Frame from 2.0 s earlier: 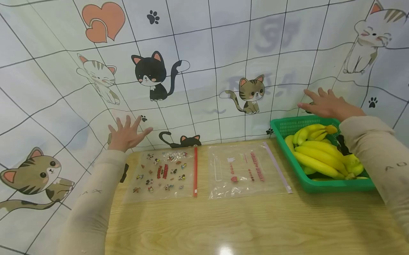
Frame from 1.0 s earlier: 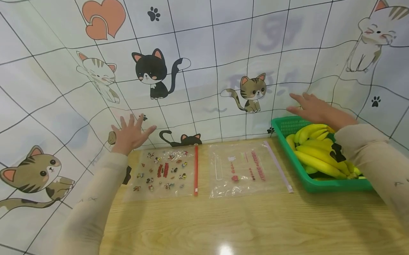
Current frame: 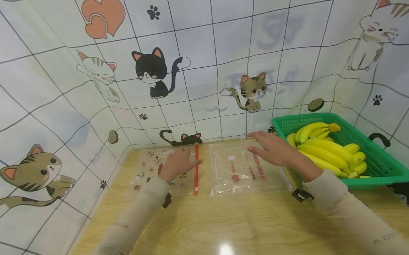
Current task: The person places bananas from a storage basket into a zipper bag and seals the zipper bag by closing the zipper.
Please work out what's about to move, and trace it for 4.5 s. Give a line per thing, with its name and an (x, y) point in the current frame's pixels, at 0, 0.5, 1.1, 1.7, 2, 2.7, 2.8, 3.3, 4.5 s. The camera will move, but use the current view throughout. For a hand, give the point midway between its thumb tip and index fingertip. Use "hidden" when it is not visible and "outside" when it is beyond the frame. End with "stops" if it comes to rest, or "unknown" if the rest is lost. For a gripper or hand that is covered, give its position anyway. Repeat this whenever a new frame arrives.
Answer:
clear cartoon-print bag with red zipper: (160, 171) (162, 171) (162, 171) (169, 168) (176, 168) (187, 168) (187, 168) (186, 170) (184, 171)
left hand: (197, 157) (199, 173) (194, 170) (201, 165) (208, 164) (218, 163) (217, 162) (215, 160) (214, 151)
right hand: (250, 142) (245, 155) (243, 161) (240, 162) (235, 162) (224, 162) (226, 163) (230, 165) (229, 162)

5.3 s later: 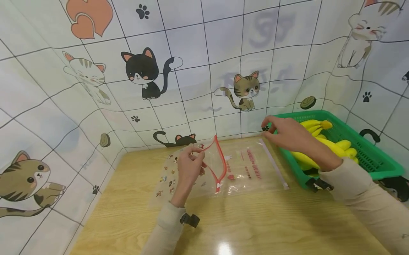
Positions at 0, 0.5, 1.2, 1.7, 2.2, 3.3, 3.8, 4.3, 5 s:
bunch of yellow bananas: (319, 153) (319, 153) (318, 153) (316, 138) (309, 126) (297, 112) (280, 115) (260, 124) (242, 155)
right hand: (265, 132) (310, 130) (334, 145) (320, 125) (317, 109) (306, 91) (289, 98) (274, 112) (253, 138)

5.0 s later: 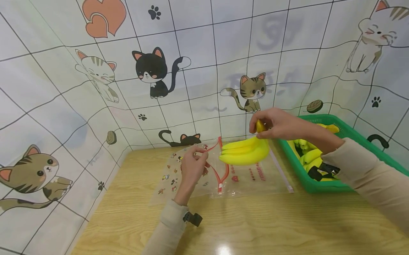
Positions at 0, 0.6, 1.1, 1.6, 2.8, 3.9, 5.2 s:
bunch of yellow bananas: (246, 151) (233, 159) (228, 157) (224, 153) (212, 164) (198, 178) (186, 177)
right hand: (257, 135) (239, 140) (235, 139) (233, 139) (216, 153) (211, 157) (205, 156)

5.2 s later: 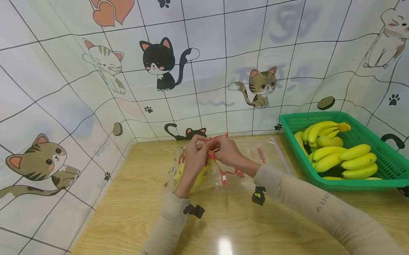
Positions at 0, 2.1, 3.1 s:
bunch of yellow bananas: (192, 172) hidden (180, 170)

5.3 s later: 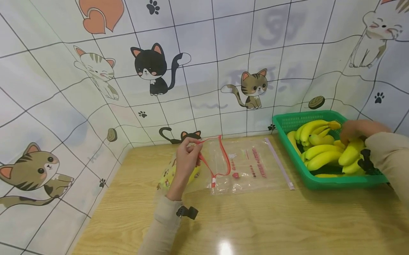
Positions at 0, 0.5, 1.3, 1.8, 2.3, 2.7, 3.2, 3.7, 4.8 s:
clear cartoon-print bag with red zipper: (176, 171) (176, 170) (176, 170) (175, 171) (176, 171) (176, 170) (176, 170) (175, 172) (189, 175)
bunch of yellow bananas: hidden hidden (314, 123) (266, 129) (237, 137) (227, 144) (220, 148) (211, 154) (201, 167)

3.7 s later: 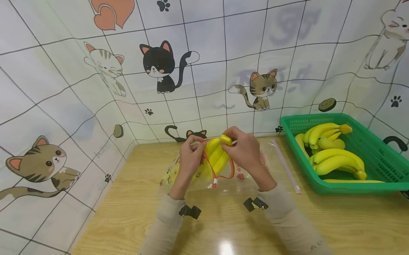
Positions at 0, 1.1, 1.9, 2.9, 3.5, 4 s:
clear cartoon-print bag with red zipper: (179, 171) (193, 176) stops
bunch of yellow bananas: (215, 157) (205, 169) (200, 176) stops
right hand: (226, 139) (214, 149) (211, 151) (207, 162) (212, 152) (222, 144)

